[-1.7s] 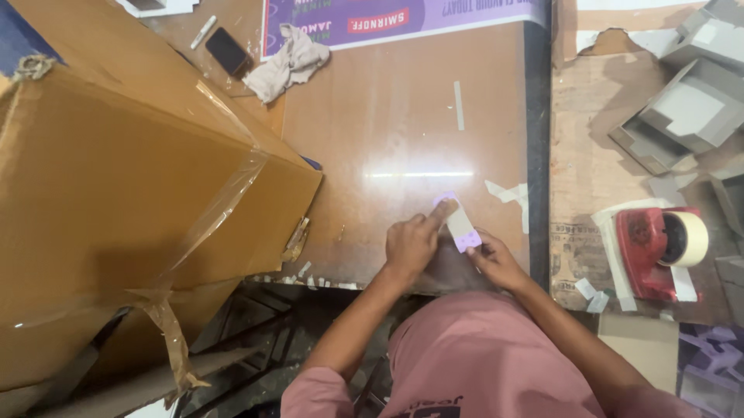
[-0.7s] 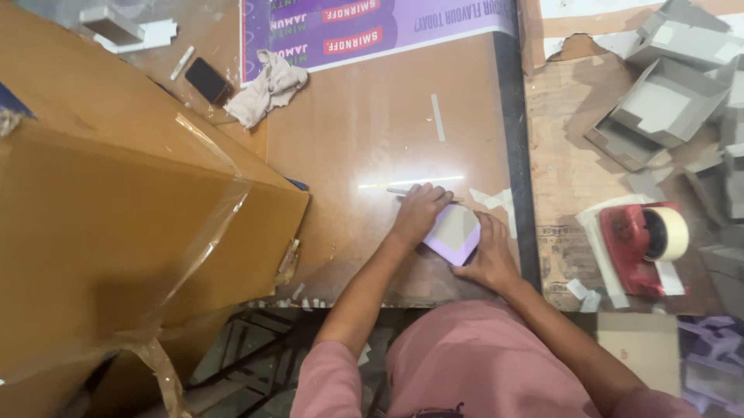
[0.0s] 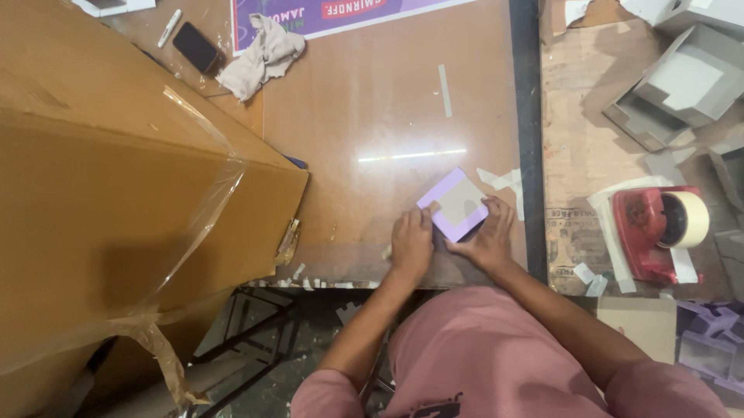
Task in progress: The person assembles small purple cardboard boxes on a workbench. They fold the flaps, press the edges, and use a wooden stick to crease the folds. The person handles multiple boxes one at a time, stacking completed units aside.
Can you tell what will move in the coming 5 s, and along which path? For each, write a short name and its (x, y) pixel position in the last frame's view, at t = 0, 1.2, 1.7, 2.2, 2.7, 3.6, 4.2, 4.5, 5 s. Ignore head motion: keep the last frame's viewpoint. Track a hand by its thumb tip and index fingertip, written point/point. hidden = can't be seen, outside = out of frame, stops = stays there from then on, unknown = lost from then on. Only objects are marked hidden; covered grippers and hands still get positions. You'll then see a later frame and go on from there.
small purple cardboard box: (453, 206) (417, 232) (419, 235) (420, 233) (441, 227) (450, 228) (454, 217) (446, 236) (443, 269)
flat wooden stick: (409, 229) (372, 257) (400, 321) (330, 265) (362, 268) stops
left hand: (427, 231)/(430, 208) (396, 251)/(392, 229) (428, 300)/(440, 279) (377, 239)/(355, 221) (453, 258)/(409, 202) (483, 258)/(393, 217) (450, 226)/(439, 188) (439, 269)/(454, 213) (491, 318)/(422, 212)
right hand: (445, 240)/(486, 197) (435, 275)/(418, 224) (437, 266)/(419, 228) (450, 249)/(443, 211) (473, 233)/(468, 218) (502, 221)/(505, 209) (470, 275)/(467, 241) (488, 294)/(468, 283) (508, 311)/(494, 289)

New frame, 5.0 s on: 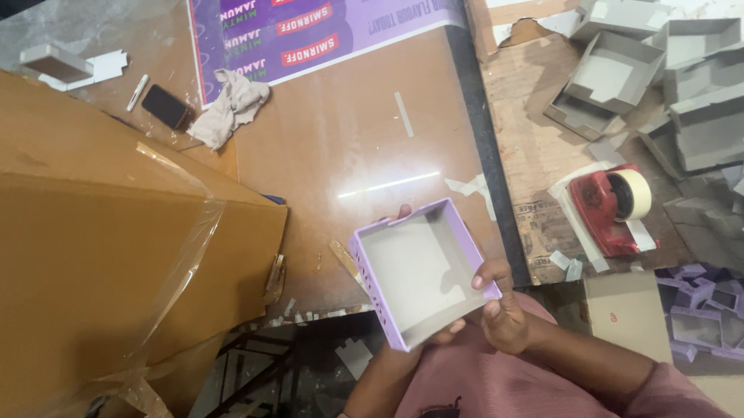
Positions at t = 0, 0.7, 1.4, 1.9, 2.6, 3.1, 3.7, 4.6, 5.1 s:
small purple cardboard box: (423, 273) (417, 276) (411, 274) (418, 278) (440, 294) (472, 316) (471, 308) (450, 293) (446, 302)
left hand: (473, 309)/(395, 223) (457, 304)/(434, 266) (467, 300)/(459, 271) (464, 320)/(455, 282) (374, 268)/(457, 249) (427, 284)/(475, 271) (426, 283)/(470, 270) (417, 279)/(465, 243) (411, 315)/(456, 269)
right hand: (489, 303)/(473, 286) (509, 277)/(500, 233) (472, 268)/(474, 268) (474, 307)/(475, 292) (500, 285)/(494, 242) (467, 267)/(468, 255) (459, 259)/(463, 245) (447, 379)/(447, 368) (461, 380)/(445, 363)

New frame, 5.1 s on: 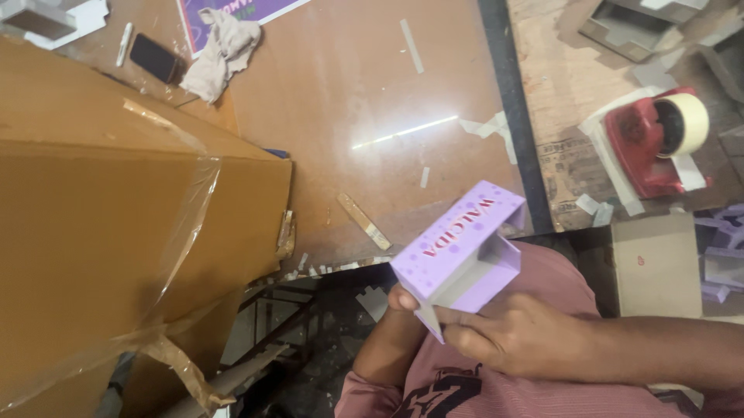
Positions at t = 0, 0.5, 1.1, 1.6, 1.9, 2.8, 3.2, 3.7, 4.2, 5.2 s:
small purple cardboard box: (460, 258) (439, 247) (515, 236) outside hidden hidden hidden hidden hidden hidden
flat wooden stick: (364, 221) (364, 221) (364, 221) (353, 210) (399, 188) (422, 185) (374, 192) (372, 192) (381, 175) (429, 190)
small purple cardboard box: hidden hidden hidden hidden hidden hidden (320, 29) (330, 68) (402, 191) (428, 175)
left hand: (421, 275)/(472, 223) (416, 296)/(453, 215) (491, 259)/(489, 182) (383, 213)/(352, 197) (414, 201)/(382, 175) (426, 181)/(395, 165) (369, 187)/(362, 176) (370, 185)/(366, 181) (377, 196)/(374, 162) (414, 211)/(424, 184)
right hand: (476, 335)/(460, 320) (536, 249)/(544, 214) (545, 238)/(542, 220) (720, 354)/(714, 357) (559, 250)/(560, 250) (426, 178)/(428, 153) (404, 168)/(418, 135) (350, 108)/(342, 94) (415, 199)/(408, 189) (453, 204)/(441, 189)

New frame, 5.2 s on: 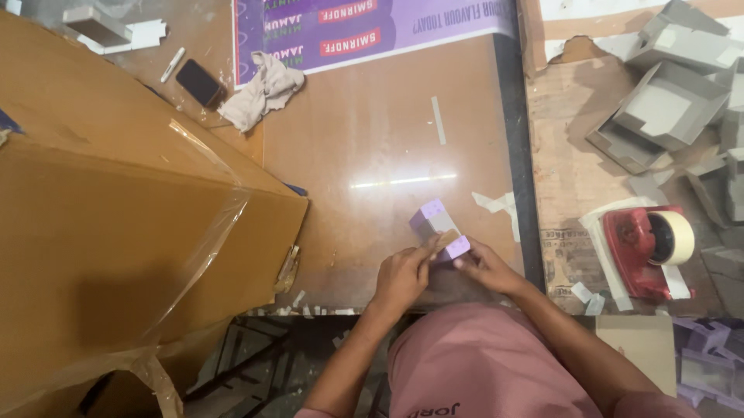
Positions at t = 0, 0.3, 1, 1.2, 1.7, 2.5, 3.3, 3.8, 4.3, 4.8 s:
flat wooden stick: (439, 244) (448, 247) (420, 247) (377, 213) (445, 257) (388, 230) (418, 236) (392, 230) (411, 276) (414, 229)
small purple cardboard box: (439, 230) (434, 234) (435, 241) (427, 241) (429, 242) (437, 248) (438, 237) (432, 248) (430, 247) (444, 240)
left hand: (421, 262)/(435, 237) (426, 261)/(439, 235) (409, 256)/(419, 229) (378, 233)/(377, 208) (435, 277)/(443, 249) (386, 243)/(383, 229) (415, 248)/(418, 224) (392, 238)/(404, 225) (414, 285)/(424, 263) (426, 232)/(433, 209)
right hand: (457, 260)/(448, 243) (454, 258)/(443, 252) (453, 254)/(441, 246) (452, 259)/(439, 252) (452, 264)/(443, 254) (454, 265)/(447, 256) (454, 256)/(444, 249) (456, 284)/(442, 208) (451, 269)/(441, 208) (452, 267)/(458, 195)

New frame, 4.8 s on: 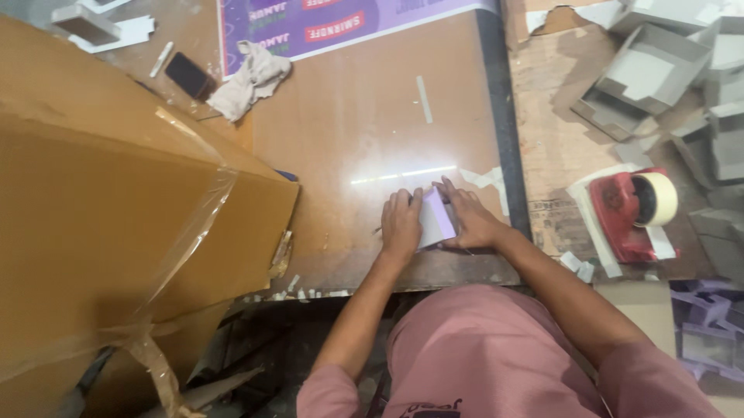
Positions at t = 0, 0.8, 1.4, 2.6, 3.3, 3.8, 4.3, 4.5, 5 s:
flat wooden stick: (402, 211) (433, 245) (409, 175) (405, 216) (419, 230) (435, 247) (449, 238) (421, 235) (357, 229)
small purple cardboard box: (430, 218) (423, 219) (429, 227) (434, 209) (426, 233) (424, 239) (424, 233) (423, 233) (435, 236)
left hand: (414, 213)/(421, 191) (437, 252)/(448, 244) (433, 201)/(441, 195) (400, 225)/(405, 209) (419, 243)/(416, 219) (435, 255)/(431, 232) (450, 246)/(447, 226) (427, 248)/(422, 225) (403, 238)/(403, 236)
right hand: (441, 248)/(444, 176) (441, 245)/(440, 181) (448, 250)/(440, 183) (437, 228)/(456, 194) (440, 242)/(439, 220) (437, 243)/(441, 218) (440, 235)/(441, 223) (438, 242)/(441, 223) (464, 238)/(449, 218)

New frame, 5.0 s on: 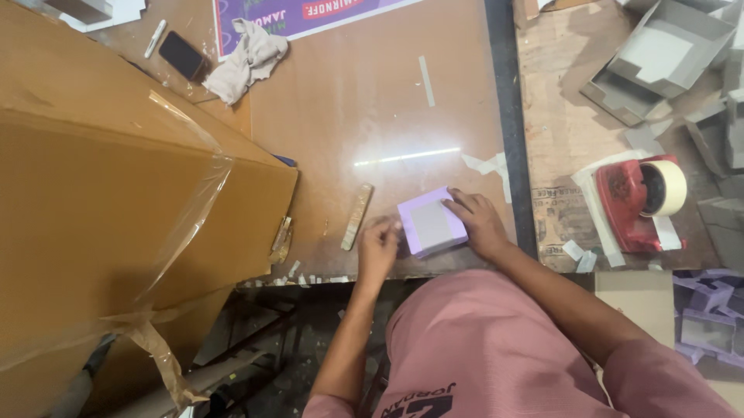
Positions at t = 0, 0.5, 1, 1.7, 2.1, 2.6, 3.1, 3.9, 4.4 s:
small purple cardboard box: (432, 222) (435, 229) (432, 228) (431, 227) (431, 223) (427, 214) (434, 210) (450, 177) (456, 199)
left hand: (400, 224)/(399, 222) (424, 260)/(421, 237) (420, 265)/(421, 246) (421, 262)/(421, 245) (423, 257)/(421, 240) (412, 243)/(406, 227) (427, 239)/(406, 214) (400, 205)/(385, 197) (430, 239)/(435, 212)
right hand: (462, 223)/(446, 203) (474, 238)/(445, 208) (464, 254)/(445, 208) (459, 247)/(442, 218) (460, 238)/(445, 211) (459, 238)/(451, 193) (449, 232)/(458, 187) (454, 214)/(448, 205) (468, 250)/(459, 232)

